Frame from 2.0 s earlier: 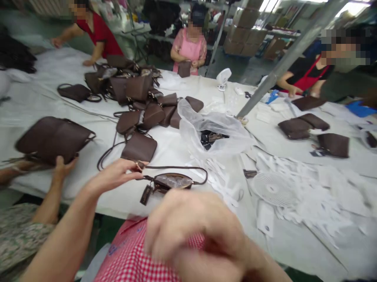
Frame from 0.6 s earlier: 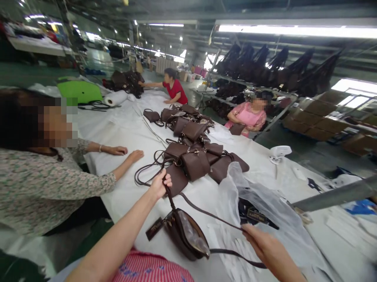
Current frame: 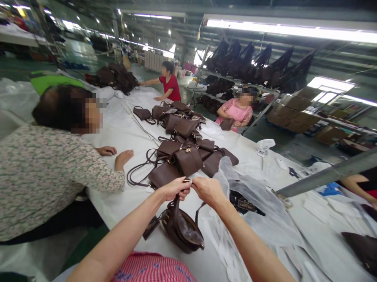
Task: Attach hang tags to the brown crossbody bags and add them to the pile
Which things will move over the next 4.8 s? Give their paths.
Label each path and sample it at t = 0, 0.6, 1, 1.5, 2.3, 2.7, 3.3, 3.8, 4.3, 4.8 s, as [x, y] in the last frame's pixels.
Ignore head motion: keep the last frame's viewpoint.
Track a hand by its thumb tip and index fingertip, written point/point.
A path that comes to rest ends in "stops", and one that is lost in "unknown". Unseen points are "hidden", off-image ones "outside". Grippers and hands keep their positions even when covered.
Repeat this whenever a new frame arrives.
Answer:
brown crossbody bag: [183, 230] [183, 230] [182, 230] [187, 228] [183, 227] [190, 226] [195, 227] [197, 233] [195, 224] [185, 225]
white paper strip: hidden hidden hidden hidden hidden hidden hidden [240, 275] outside [199, 207]
left hand: [194, 186]/[190, 187] [179, 170]/[177, 178] [195, 191]/[191, 184] [185, 184]/[181, 187] [191, 209]/[187, 207] [193, 204]/[184, 208] [195, 205]/[185, 205] [196, 203]/[189, 205] [196, 193]/[190, 195] [194, 200]/[190, 203]
right hand: [193, 184]/[195, 186] [191, 197]/[184, 193] [185, 184]/[185, 177] [184, 190]/[186, 178] [194, 201]/[194, 202] [229, 222]/[224, 219] outside outside/[242, 281] [263, 277]/outside [200, 224]/[200, 227]

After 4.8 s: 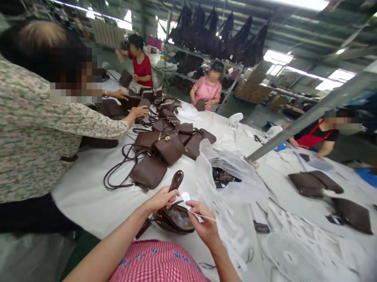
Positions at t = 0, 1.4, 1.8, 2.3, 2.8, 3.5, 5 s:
brown crossbody bag: [176, 220] [171, 226] [174, 228] [174, 226] [177, 228] stops
white paper strip: [186, 198] hidden [180, 193] [183, 206] [185, 203] [185, 206] [183, 209]
left hand: [180, 192]/[177, 196] [180, 209]/[179, 212] [182, 198]/[182, 200] [179, 198]/[177, 205] [182, 202]/[187, 199] [180, 209]/[185, 206] [180, 205]/[183, 208]
right hand: [190, 214]/[190, 218] [178, 203]/[178, 204] [181, 193]/[181, 199] [177, 212]/[177, 202] [186, 200]/[186, 201] [187, 200]/[187, 204] [190, 198]/[190, 200]

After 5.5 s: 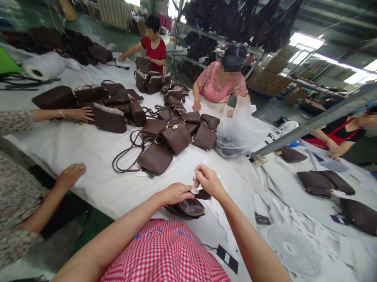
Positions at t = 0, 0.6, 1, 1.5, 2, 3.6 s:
brown crossbody bag: [186, 208] [186, 201] [187, 198] [189, 198] [190, 194] [189, 189]
white paper strip: [196, 182] [193, 174] [202, 174] [203, 173] [207, 170] [196, 191]
left hand: [193, 197]/[191, 200] [191, 185]/[187, 190] [184, 173]/[186, 173] [174, 188]/[177, 188] [166, 183]/[172, 179] [186, 195]/[190, 197]
right hand: [196, 173]/[195, 176] [192, 174]/[197, 160] [196, 185]/[202, 164] [199, 185]/[207, 163] [204, 183]/[212, 164] [193, 199]/[193, 192]

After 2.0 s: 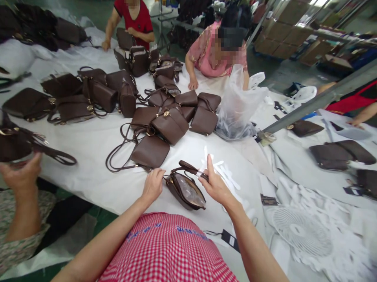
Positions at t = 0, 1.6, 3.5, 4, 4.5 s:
white paper strip: [204, 163] [192, 188] hidden hidden hidden
left hand: [162, 180]/[168, 175] [183, 190]/[188, 191] [183, 201]/[182, 200] [185, 197]/[187, 197] [189, 207]/[201, 202]
right hand: [201, 178]/[209, 155] [190, 197]/[189, 189] unknown

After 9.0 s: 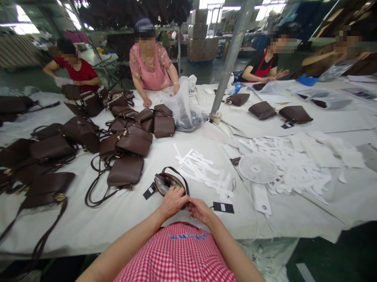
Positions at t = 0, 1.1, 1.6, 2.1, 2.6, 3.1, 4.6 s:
brown crossbody bag: [171, 186] [167, 186] [169, 187] [173, 191] [166, 195] [164, 193] [162, 194]
left hand: [186, 199]/[185, 200] [174, 191]/[179, 191] [171, 184]/[173, 186] [161, 179]/[161, 182] [156, 185]/[159, 185] [152, 185]/[158, 182] [148, 178]/[153, 174]

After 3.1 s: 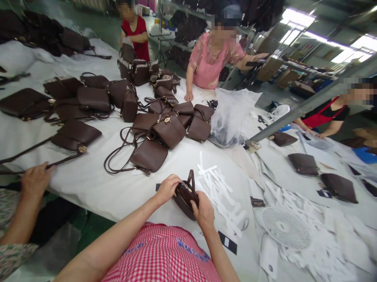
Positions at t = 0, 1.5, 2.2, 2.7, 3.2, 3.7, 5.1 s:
left hand: [177, 184]/[184, 185] [178, 177]/[183, 174] [184, 179]/[179, 179] [181, 183]/[185, 185] [181, 196]/[184, 188] [182, 194]/[188, 187] [183, 184]/[185, 186]
right hand: [195, 201]/[194, 195] [187, 190]/[184, 189] [191, 196]/[187, 196] [192, 195]/[188, 193] stops

